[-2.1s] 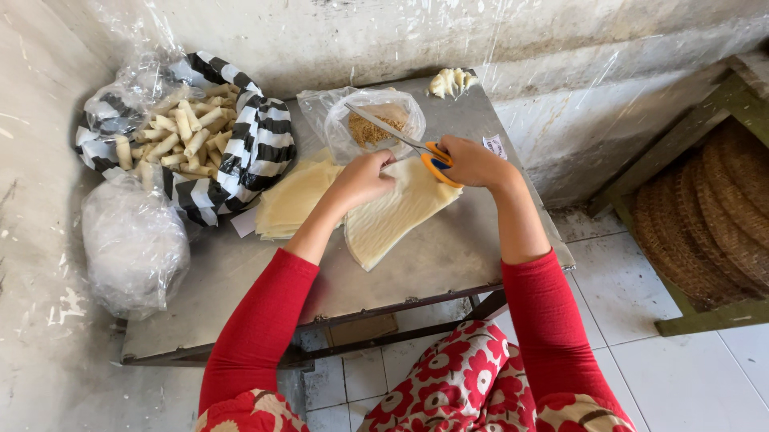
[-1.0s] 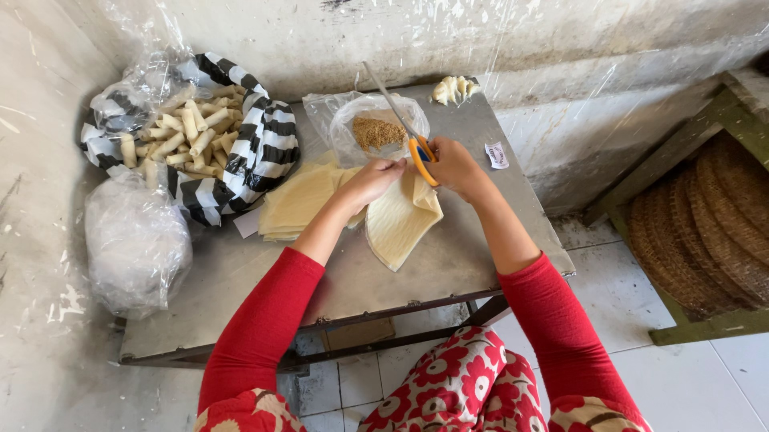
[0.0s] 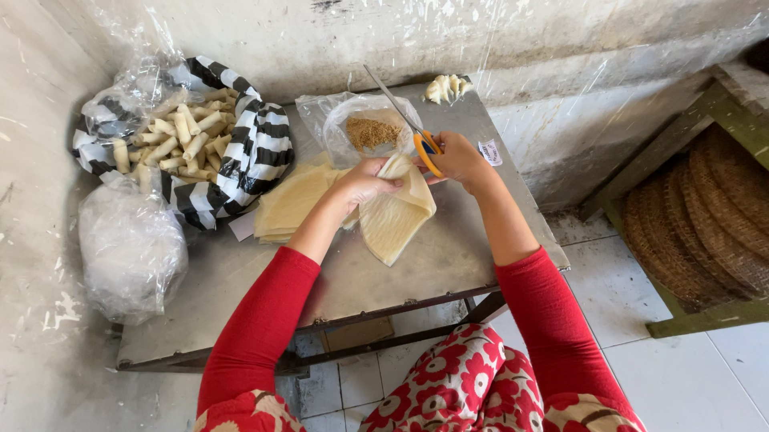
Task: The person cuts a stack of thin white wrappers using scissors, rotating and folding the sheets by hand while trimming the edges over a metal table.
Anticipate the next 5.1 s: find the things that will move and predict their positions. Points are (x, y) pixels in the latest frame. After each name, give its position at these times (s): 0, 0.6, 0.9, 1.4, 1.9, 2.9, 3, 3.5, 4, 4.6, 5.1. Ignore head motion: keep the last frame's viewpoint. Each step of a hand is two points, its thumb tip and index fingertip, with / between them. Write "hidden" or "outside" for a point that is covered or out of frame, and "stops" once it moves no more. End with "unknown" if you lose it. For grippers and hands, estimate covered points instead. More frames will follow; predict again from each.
orange-handled scissors: (413, 127) (414, 126) (410, 126) (400, 128) (411, 114) (385, 163) (383, 163) (384, 174) (380, 172) (380, 172) (420, 150)
folded thin white wrappers: (395, 212) (394, 210) (394, 210) (393, 211) (382, 178) (301, 110) (297, 111) (289, 114) (312, 126) (333, 149) (340, 171)
left hand: (403, 186)/(407, 171) (392, 190)/(407, 168) (400, 183)/(406, 172) (400, 184)/(404, 172) (386, 153)/(384, 142) (280, 88)/(275, 71) (277, 89)/(270, 72) (268, 98)/(266, 80) (297, 112)/(295, 101) (329, 132)/(330, 125) (345, 147)/(341, 133)
right hand: (416, 155)/(425, 148) (412, 155)/(417, 153) (410, 158)/(420, 149) (401, 162)/(424, 139) (406, 147)/(420, 138) (436, 193)/(394, 204) (418, 193)/(397, 201) (412, 209)/(404, 211) (400, 195)/(404, 208) (408, 190)/(394, 208) (397, 158)/(410, 143)

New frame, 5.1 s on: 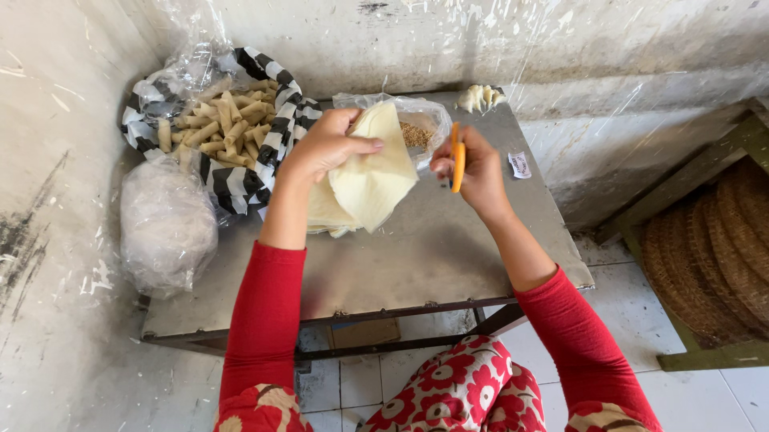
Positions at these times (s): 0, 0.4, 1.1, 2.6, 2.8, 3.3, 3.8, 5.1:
orange-handled scissors: (455, 156) (410, 171) (485, 106) (460, 123) (472, 114) (496, 109) (401, 196) (400, 184)
folded thin white wrappers: (374, 170) (393, 167) (378, 172) (399, 177) (409, 178) (417, 167) (313, 119) (335, 139)
left hand: (381, 147)/(378, 133) (406, 154)/(394, 123) (379, 162)/(386, 100) (401, 151)/(400, 102) (422, 156)/(411, 110) (422, 149)/(422, 143) (298, 80)/(304, 84) (329, 104)/(324, 68)
right hand: (432, 161)/(445, 148) (410, 182)/(429, 154) (454, 142)/(469, 132) (424, 178)/(437, 147) (434, 157)/(452, 137) (464, 126)/(469, 129) (422, 210)/(410, 235) (414, 204)/(419, 221)

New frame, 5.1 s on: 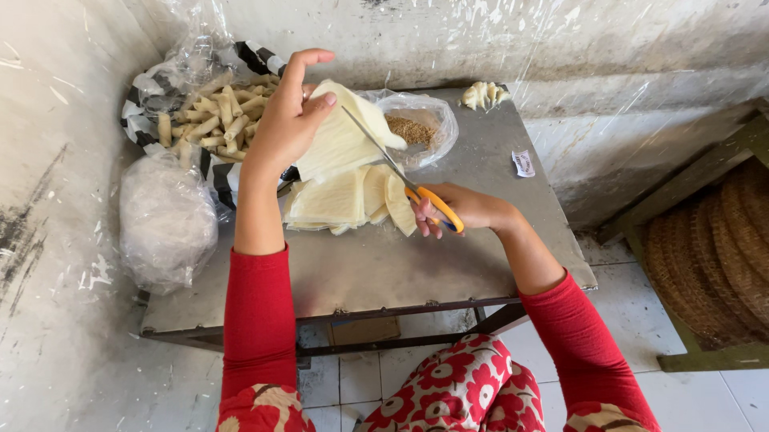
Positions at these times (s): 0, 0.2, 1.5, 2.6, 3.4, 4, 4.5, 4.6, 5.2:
orange-handled scissors: (405, 181) (408, 173) (402, 197) (421, 125) (378, 242) (383, 247) (403, 132) (391, 86) (343, 24)
folded thin white wrappers: (340, 134) (340, 126) (355, 185) (366, 167) (298, 126) (284, 112) (305, 80) (309, 85) (308, 59)
left hand: (335, 99)/(330, 61) (335, 106)/(341, 70) (343, 180)/(345, 106) (333, 184)/(347, 146) (300, 218)/(314, 192) (298, 214)/(311, 190) (326, 179)/(312, 140) (327, 175)/(312, 140) (326, 146)/(313, 127)
right hand: (419, 202)/(424, 219) (417, 192)/(428, 212) (406, 214)/(428, 227) (430, 155)/(447, 134) (366, 271)/(388, 243) (379, 263)/(396, 235) (410, 156)/(424, 139) (406, 111)/(417, 92) (359, 54)/(355, 40)

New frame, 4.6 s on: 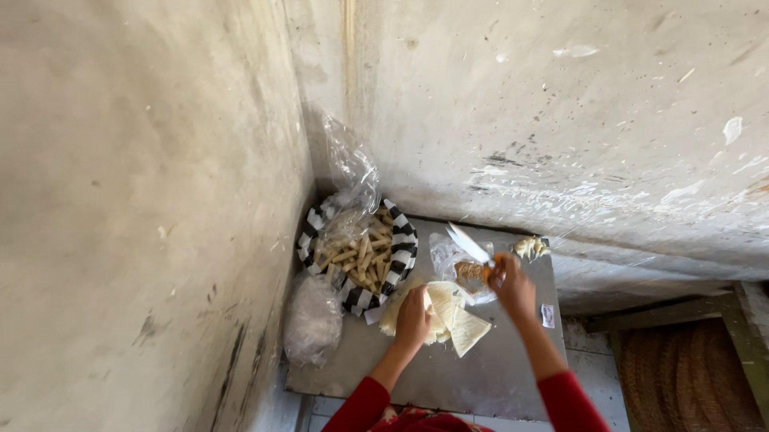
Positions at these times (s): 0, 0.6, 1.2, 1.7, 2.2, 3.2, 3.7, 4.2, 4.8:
orange-handled scissors: (484, 260) (458, 195) stops
folded thin white wrappers: (452, 311) (449, 279) (441, 265) (444, 265) (451, 278) (467, 290) stops
stack of cut pale yellow wrappers: (401, 317) (401, 317) (401, 317) (401, 317) (419, 280) (418, 272) (411, 274) (388, 300) (401, 292)
left hand: (428, 308)/(424, 285) (429, 282)/(423, 267) (418, 274)/(397, 247) (425, 280)/(405, 259) (422, 283)/(401, 261) (422, 285)/(407, 265) (410, 279)/(398, 261) (386, 297)/(377, 287) (376, 285)/(374, 282)
right hand: (489, 272)/(499, 261) (463, 212)/(462, 200) (478, 204)/(474, 200) (459, 276)/(463, 268) (434, 268)/(438, 247) (435, 277)/(433, 256) (433, 255)/(430, 246) (442, 265)/(440, 259) (425, 278)/(426, 271)

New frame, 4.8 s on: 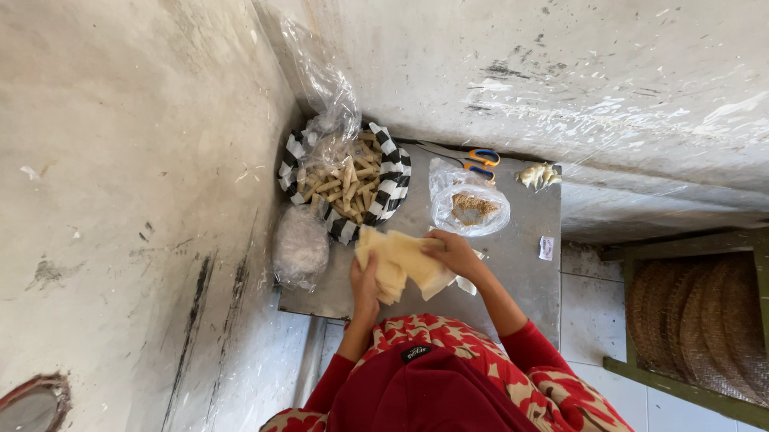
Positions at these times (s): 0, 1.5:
stack of cut pale yellow wrappers: (398, 262) (383, 234)
empty clear plastic bag: (329, 96) (363, 148)
left hand: (373, 253)/(371, 248) (359, 183)/(355, 172)
right hand: (423, 251)/(425, 242) (400, 239)/(390, 218)

